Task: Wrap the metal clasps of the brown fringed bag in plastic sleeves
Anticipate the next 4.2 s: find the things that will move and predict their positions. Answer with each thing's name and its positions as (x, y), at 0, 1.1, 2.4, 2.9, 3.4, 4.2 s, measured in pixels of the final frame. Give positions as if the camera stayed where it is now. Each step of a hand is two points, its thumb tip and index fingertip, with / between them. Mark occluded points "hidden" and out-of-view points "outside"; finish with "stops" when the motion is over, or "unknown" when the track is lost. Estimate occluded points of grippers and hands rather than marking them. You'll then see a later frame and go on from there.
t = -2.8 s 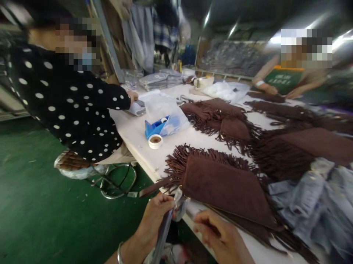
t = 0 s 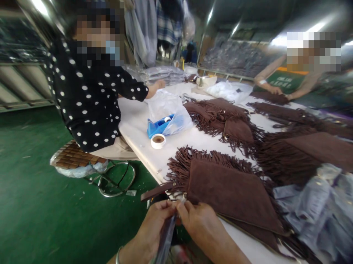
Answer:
left hand: (180, 204)/(179, 209) (178, 210)/(178, 214) (178, 214)/(183, 221) unknown
right hand: (187, 213)/(180, 208) (192, 211)/(183, 215) (189, 212)/(181, 217) (189, 215)/(182, 217) (190, 217)/(178, 212) (197, 219)/(186, 209)

